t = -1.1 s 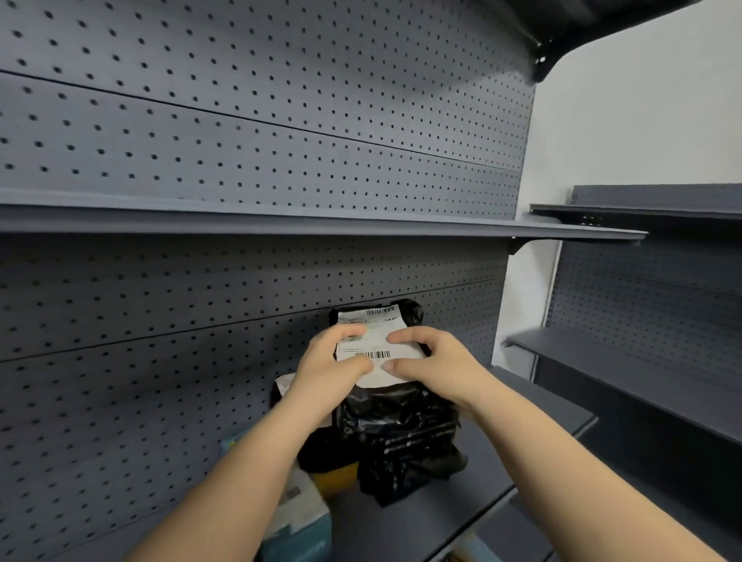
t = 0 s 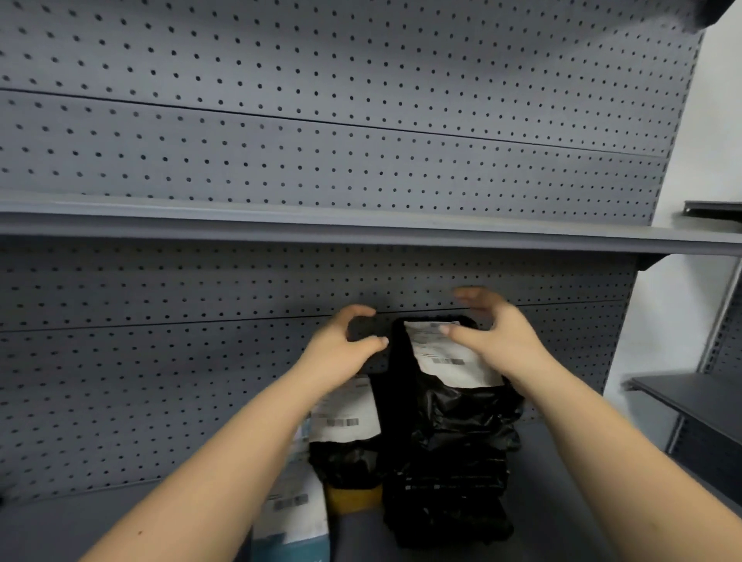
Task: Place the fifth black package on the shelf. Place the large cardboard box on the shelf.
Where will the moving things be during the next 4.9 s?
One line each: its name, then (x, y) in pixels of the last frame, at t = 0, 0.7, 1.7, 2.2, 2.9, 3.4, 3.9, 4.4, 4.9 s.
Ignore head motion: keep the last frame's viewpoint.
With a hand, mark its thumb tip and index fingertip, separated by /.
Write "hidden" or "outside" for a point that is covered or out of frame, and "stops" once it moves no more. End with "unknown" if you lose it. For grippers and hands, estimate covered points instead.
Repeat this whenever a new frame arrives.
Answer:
left hand: (385, 332)/(377, 306) outside outside unknown
right hand: (440, 324)/(448, 289) outside outside outside outside unknown

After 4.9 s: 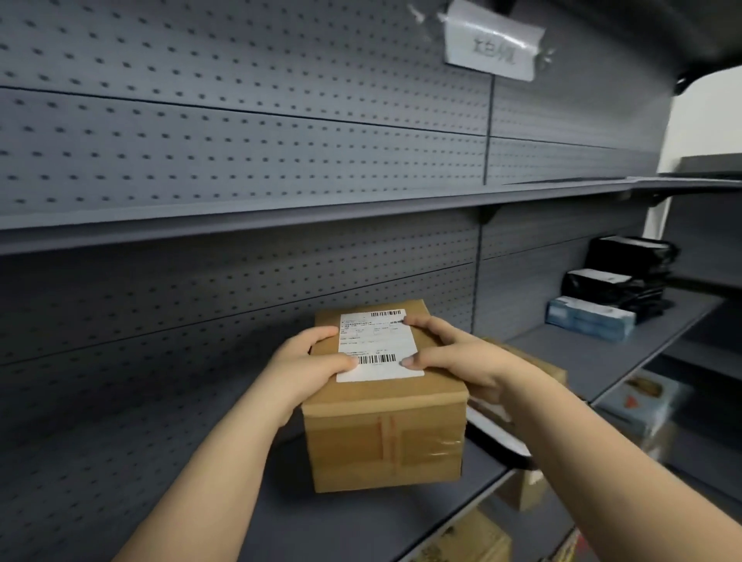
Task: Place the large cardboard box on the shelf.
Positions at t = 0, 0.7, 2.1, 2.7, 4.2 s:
large cardboard box with white label: (383, 396) (609, 327) outside outside (658, 283)
left hand: (357, 354)/(342, 320) (604, 284)/(576, 263) outside/(717, 258) (738, 261)/(720, 252) (662, 260)/(643, 258)
right hand: (404, 365)/(399, 323) (642, 298)/(625, 271) outside outside (665, 265)/(652, 254)

